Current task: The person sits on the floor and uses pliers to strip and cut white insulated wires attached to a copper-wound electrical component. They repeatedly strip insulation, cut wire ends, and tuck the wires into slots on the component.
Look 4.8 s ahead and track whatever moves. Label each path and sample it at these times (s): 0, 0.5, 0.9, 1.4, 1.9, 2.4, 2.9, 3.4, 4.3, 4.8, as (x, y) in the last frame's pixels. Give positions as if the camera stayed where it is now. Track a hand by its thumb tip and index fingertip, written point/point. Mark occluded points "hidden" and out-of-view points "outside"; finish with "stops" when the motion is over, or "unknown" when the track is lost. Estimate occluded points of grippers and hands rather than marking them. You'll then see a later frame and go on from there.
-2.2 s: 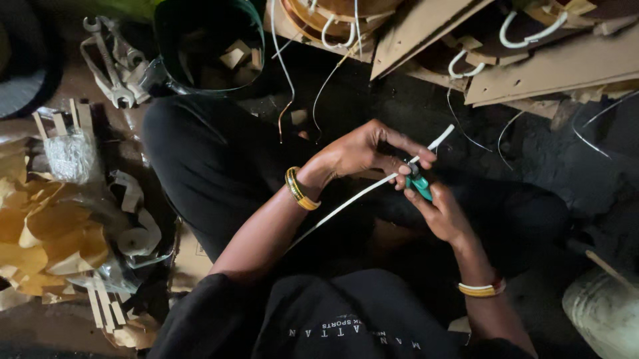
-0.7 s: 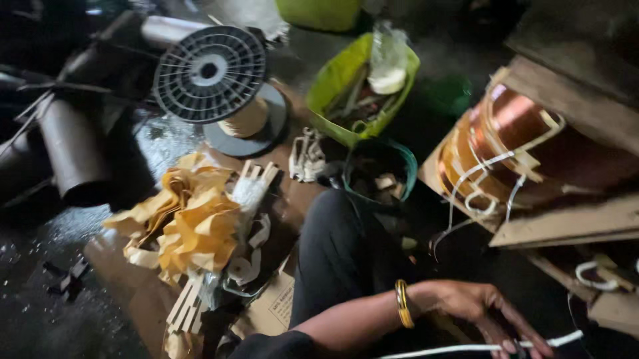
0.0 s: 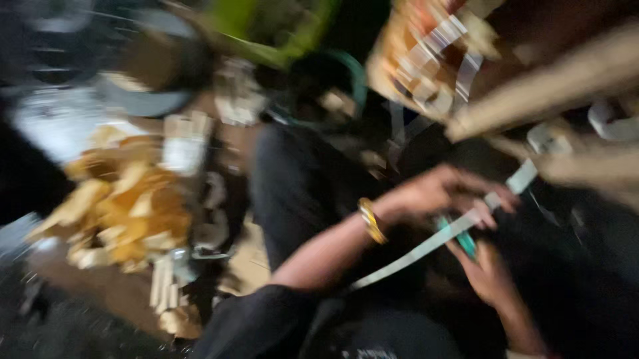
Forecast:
green-handled cutting pliers: (459, 235) (467, 251) (474, 253) (486, 270) (486, 272) (465, 302) (451, 279) stops
long white insulation sleeve: (419, 251) (418, 267) (416, 265) (421, 273) (420, 277) (371, 273) stops
short white sleeve piece: hidden (524, 192) (530, 194) (533, 201) (534, 201) (526, 188) (518, 216) (497, 198) (450, 154) (456, 158)
short white sleeve piece: hidden hidden hidden hidden hidden (481, 225) (464, 237) hidden hidden hidden
left hand: (468, 220)/(506, 203) (493, 219)/(520, 203) (495, 222)/(523, 207) (500, 232)/(531, 215) (503, 228)/(533, 213) (491, 222)/(522, 203) (474, 234)/(506, 227) (414, 145)/(435, 132) (454, 67)/(462, 72) (461, 65)/(472, 71)
right hand: (454, 247)/(465, 254) (452, 251)/(447, 235) (457, 253)/(455, 240) (468, 271)/(469, 261) (467, 270)/(466, 261) (458, 300)/(476, 280) (539, 209)/(531, 200) (495, 179)/(504, 174) (449, 134)/(454, 116) (453, 139)/(454, 123)

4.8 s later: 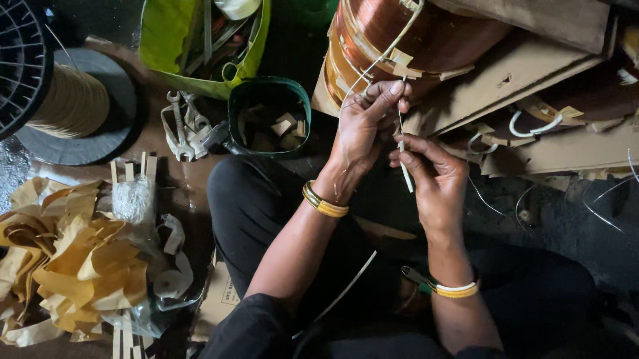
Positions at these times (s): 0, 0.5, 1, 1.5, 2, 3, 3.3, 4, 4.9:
short white sleeve piece: (405, 170) (404, 168) (393, 153) (395, 145) (401, 140) (403, 128) (406, 133) (404, 124) (404, 103)
thin coil lead wire: (400, 120) (400, 119) (397, 104) (399, 102) (401, 102) hidden hidden hidden hidden
right hand: (400, 153)/(398, 138) (399, 151)/(401, 133) (392, 131)/(397, 124) (394, 127)/(404, 113) (396, 127)/(406, 117) (411, 101)/(404, 99) (404, 114)/(407, 110) (407, 106)/(403, 105) (403, 130)/(396, 135)

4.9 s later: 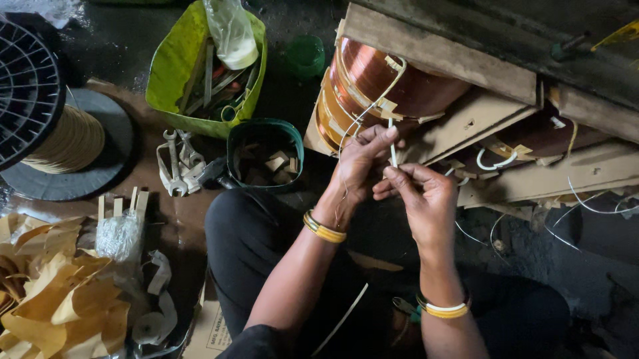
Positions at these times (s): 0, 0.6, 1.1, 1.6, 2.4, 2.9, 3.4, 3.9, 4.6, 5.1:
short white sleeve piece: hidden hidden hidden (352, 168) (372, 200) (365, 208) (367, 193) (367, 173) (367, 167) (369, 156)
thin coil lead wire: hidden hidden hidden (345, 191) (356, 192) (367, 187) (369, 174) (355, 187) (351, 192) (351, 191)
left hand: (390, 130)/(396, 142) (377, 124)/(392, 143) (366, 161)/(371, 153) (335, 138)/(356, 146) (361, 152)/(373, 154) (362, 152)/(374, 155) (366, 153)/(374, 154) (365, 151)/(376, 152) (371, 149)/(373, 151) (375, 147)/(369, 150)
right hand: (390, 168)/(384, 173) (376, 165)/(372, 177) (372, 185)/(373, 172) (369, 176)/(371, 169) (375, 206)/(372, 189) (366, 211)/(362, 201) (364, 193)/(362, 189) (369, 163)/(363, 167) (366, 167)/(368, 163) (367, 172)/(369, 167)

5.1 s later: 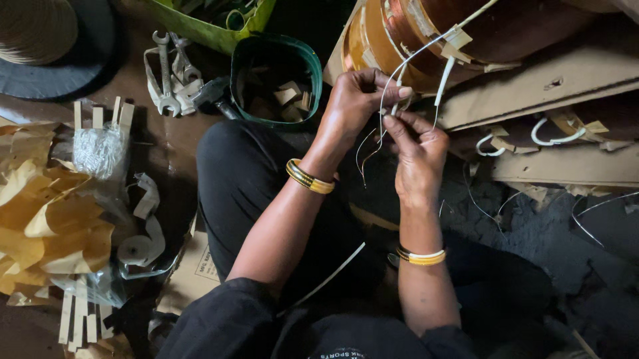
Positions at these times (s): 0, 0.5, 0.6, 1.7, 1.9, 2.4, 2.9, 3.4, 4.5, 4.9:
short white sleeve piece: (443, 82) (443, 82) (443, 82) (443, 67) stops
short white sleeve piece: (396, 100) (401, 80) (401, 76) hidden hidden hidden hidden hidden hidden hidden
thin coil lead wire: (435, 118) (435, 118) (435, 118) hidden hidden hidden (450, 101) hidden (433, 109) (427, 101)
left hand: (406, 89)/(397, 92) (407, 88)/(403, 95) (410, 81)/(397, 88) (444, 72)/(430, 74) (440, 72)/(422, 54) (405, 100)/(411, 82) (417, 86)/(430, 61) (410, 90)/(429, 62) (413, 89)/(425, 58) (414, 88)/(432, 49)
right hand: (391, 118)/(394, 113) (398, 113)/(395, 116) (394, 113)/(391, 118) (422, 111)/(424, 102) (426, 102)/(427, 95) (424, 93)/(428, 83) (435, 91)/(437, 86) (437, 83)/(432, 91) (430, 90)/(438, 88) (431, 96)/(437, 98)

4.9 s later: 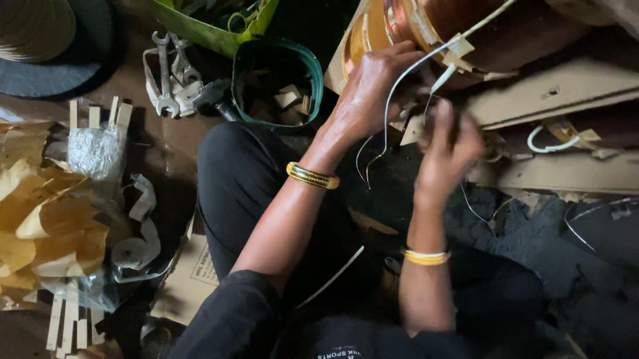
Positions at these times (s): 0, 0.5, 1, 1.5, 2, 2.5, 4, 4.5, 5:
left hand: (414, 95)/(432, 58) (404, 96)/(433, 47) (405, 96)/(437, 46) (414, 93)/(441, 41) (407, 94)/(440, 43) (418, 92)/(441, 43) (422, 93)/(443, 44) (406, 94)/(443, 43) (423, 93)/(442, 49)
right hand: (430, 103)/(436, 106) (443, 88)/(431, 93) (438, 89)/(440, 97) (437, 99)/(449, 99) (451, 101)/(451, 109) (438, 91)/(431, 95) (436, 101)/(451, 99) (451, 99)/(453, 103) (453, 97)/(437, 104)

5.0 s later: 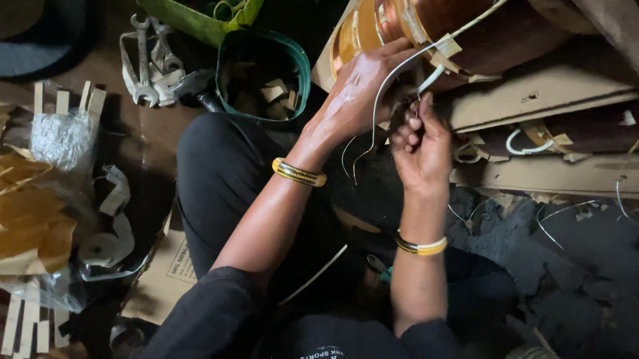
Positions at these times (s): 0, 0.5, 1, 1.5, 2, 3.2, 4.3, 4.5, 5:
green-handled cutting pliers: (383, 270) (387, 276) (398, 152) (398, 135) (372, 187) (434, 297) (398, 262) (398, 264) (403, 265)
long white insulation sleeve: (316, 276) (316, 276) (316, 276) (316, 276) (316, 276) (330, 268) (367, 263) stops
short white sleeve piece: (431, 79) (430, 77) (422, 80) (427, 82) (416, 80) (308, 37) hidden hidden hidden
thin coil lead wire: (345, 150) (344, 158) (343, 166) (342, 174) hidden hidden (344, 160) stops
left hand: (408, 94)/(427, 51) (417, 99)/(413, 77) (403, 101)/(408, 81) (414, 101)/(412, 85) (395, 107)/(399, 83) (304, 269)/(304, 268) (379, 249)/(412, 233) (377, 253)/(412, 236) (384, 254)/(416, 235)
right hand: (436, 100)/(420, 106) (390, 294)/(397, 272) (375, 165)/(373, 151) (378, 143)/(373, 137) (355, 185)/(352, 194) (413, 294)/(407, 283) (381, 263)/(375, 249) (381, 264)/(378, 251) (387, 266)/(384, 261)

